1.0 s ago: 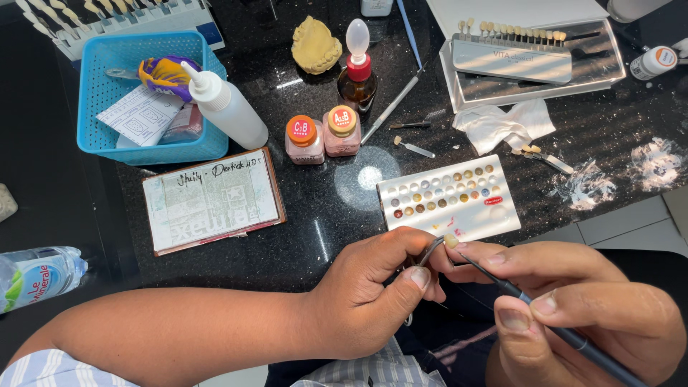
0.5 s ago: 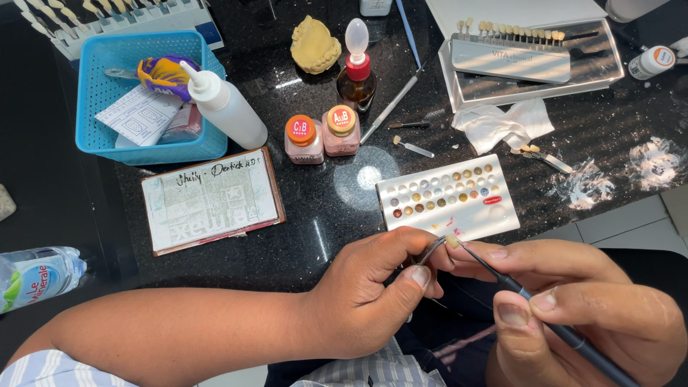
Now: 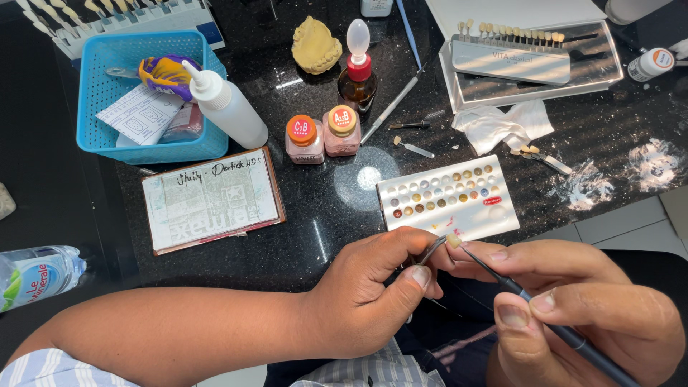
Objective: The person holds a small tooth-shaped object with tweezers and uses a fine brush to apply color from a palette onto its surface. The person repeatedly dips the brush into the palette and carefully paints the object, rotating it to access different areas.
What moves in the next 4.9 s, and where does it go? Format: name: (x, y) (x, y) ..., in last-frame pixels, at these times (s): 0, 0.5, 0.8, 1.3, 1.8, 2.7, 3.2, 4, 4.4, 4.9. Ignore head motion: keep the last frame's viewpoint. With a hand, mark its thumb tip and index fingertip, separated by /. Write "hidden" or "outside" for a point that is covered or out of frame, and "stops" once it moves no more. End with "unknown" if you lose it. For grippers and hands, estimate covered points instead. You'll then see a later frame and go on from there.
fine dark-handled brush: (559, 329) (559, 330) (556, 325) (549, 327) (544, 326) (525, 316) (510, 317) (504, 319) (507, 319) (516, 318)
metal locking tweezers: (421, 263) (421, 263) (419, 260) (421, 263) (421, 262) (426, 281) stops
small tooth crown: (454, 240) (453, 241) (450, 234) (447, 237) (449, 240) (426, 215) (424, 217) (425, 218) stops
right hand: (505, 291)/(551, 281) (505, 291)/(550, 281) (499, 288)/(539, 274) (496, 294)/(536, 284) (490, 295)/(536, 283) (471, 275)/(514, 266) (458, 288)/(483, 273) (450, 283)/(478, 274) (450, 282)/(482, 276) (468, 291)/(493, 275)

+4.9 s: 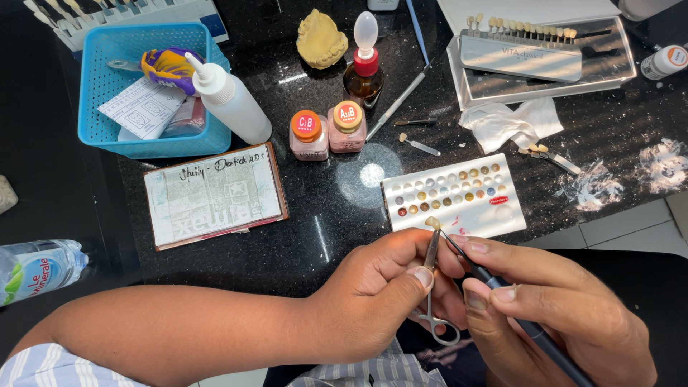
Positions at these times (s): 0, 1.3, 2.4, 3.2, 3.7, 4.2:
fine dark-handled brush: (525, 321) (623, 306) (605, 235) (591, 276) (552, 310) (536, 315)
metal locking tweezers: (429, 285) (417, 283) (403, 287) (419, 278) (419, 282) (421, 284)
small tooth crown: (432, 223) (437, 236) (397, 256) (436, 237) (440, 232) (442, 233)
left hand: (426, 266)/(451, 275) (417, 280)/(452, 290) (400, 274)/(420, 297) (420, 268)/(446, 278) (426, 267)/(457, 281) (426, 270)/(456, 283)
right hand: (474, 293)/(501, 277) (541, 261)/(585, 245) (524, 196)/(544, 197) (538, 255)/(560, 237) (490, 284)/(527, 273) (493, 309)/(511, 280)

